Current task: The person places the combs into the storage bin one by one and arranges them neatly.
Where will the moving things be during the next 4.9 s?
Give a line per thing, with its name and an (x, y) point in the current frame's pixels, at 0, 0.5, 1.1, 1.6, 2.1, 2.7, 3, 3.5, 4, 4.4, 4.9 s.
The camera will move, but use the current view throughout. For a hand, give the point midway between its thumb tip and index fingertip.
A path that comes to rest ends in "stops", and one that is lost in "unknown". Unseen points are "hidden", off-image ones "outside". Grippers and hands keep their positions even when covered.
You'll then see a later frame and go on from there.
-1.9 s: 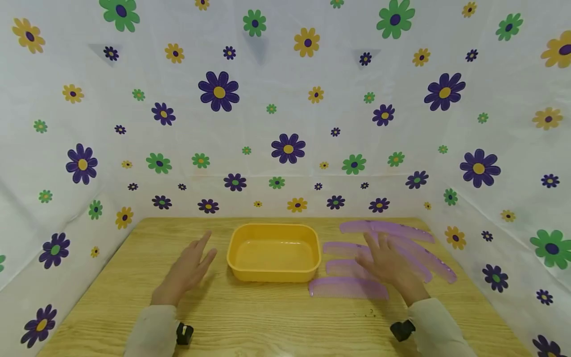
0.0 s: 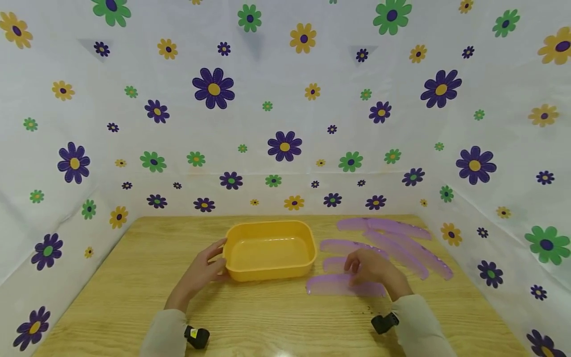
translucent purple comb: (346, 284) (346, 284) (346, 284) (347, 283) (346, 280) (348, 274) (348, 273) (342, 271) (334, 258) (326, 250) (317, 245)
right hand: (348, 275) (347, 278) (347, 278) (349, 274) (346, 269) (347, 262) (346, 261) (340, 259) (334, 247) (328, 238) (318, 234)

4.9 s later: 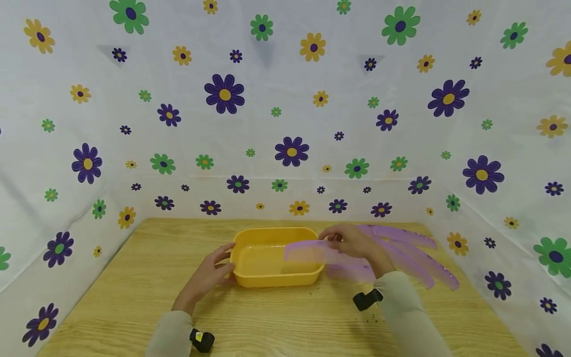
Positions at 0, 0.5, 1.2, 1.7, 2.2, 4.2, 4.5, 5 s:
translucent purple comb: (323, 251) (313, 249) (297, 250) (289, 253) (282, 257) (278, 267) stops
right hand: (324, 240) (315, 237) (302, 239) (293, 242) (286, 244) (281, 259) stops

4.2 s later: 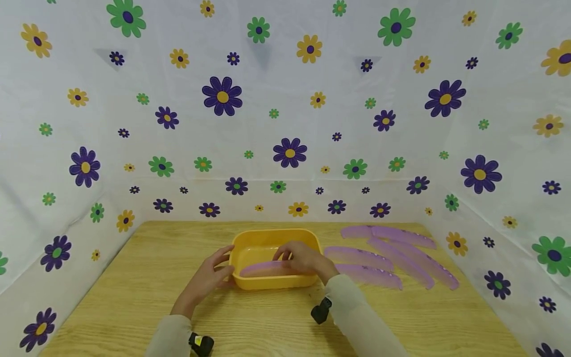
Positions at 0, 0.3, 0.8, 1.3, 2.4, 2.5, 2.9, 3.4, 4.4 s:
right hand: (280, 261) (280, 262) (279, 263) (284, 255) (332, 252) (336, 252) (350, 255) (357, 259) (367, 263)

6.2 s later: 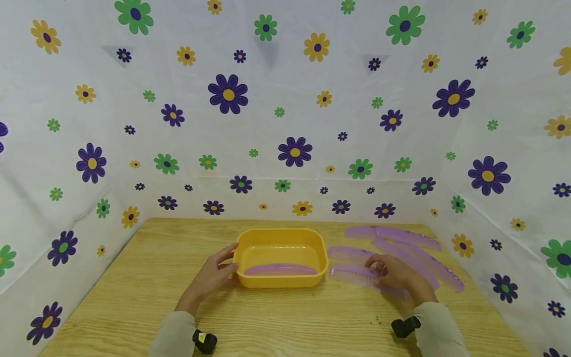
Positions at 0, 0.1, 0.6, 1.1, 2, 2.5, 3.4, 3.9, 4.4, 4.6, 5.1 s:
translucent purple comb: (369, 276) (370, 275) (369, 274) (370, 270) (370, 259) (368, 245) (340, 240) (330, 243) (322, 244) (318, 244) (310, 245)
right hand: (368, 273) (368, 273) (370, 270) (370, 263) (369, 249) (367, 237) (341, 233) (331, 236) (323, 235) (320, 235) (312, 236)

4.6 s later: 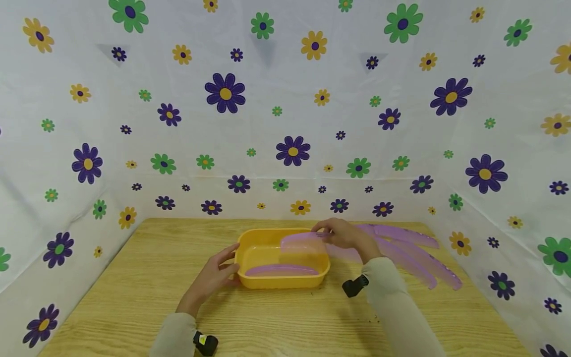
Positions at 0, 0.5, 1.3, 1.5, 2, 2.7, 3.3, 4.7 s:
translucent purple comb: (317, 243) (308, 244) (296, 243) (293, 243) (287, 247) (282, 252) stops
right hand: (318, 234) (310, 235) (298, 234) (295, 235) (289, 238) (287, 244) (287, 244) (302, 236)

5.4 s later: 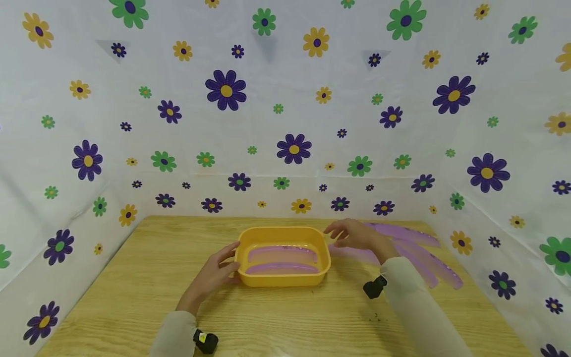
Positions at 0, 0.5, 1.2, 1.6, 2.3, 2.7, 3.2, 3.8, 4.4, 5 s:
translucent purple comb: (361, 254) (361, 254) (361, 254) (361, 254) (363, 258) (364, 256) (367, 252) (366, 246) (365, 240) (365, 234)
right hand: (329, 238) (342, 241) (354, 244) (359, 247) (359, 252) (361, 248) (361, 243) (361, 236) (360, 230) (356, 224)

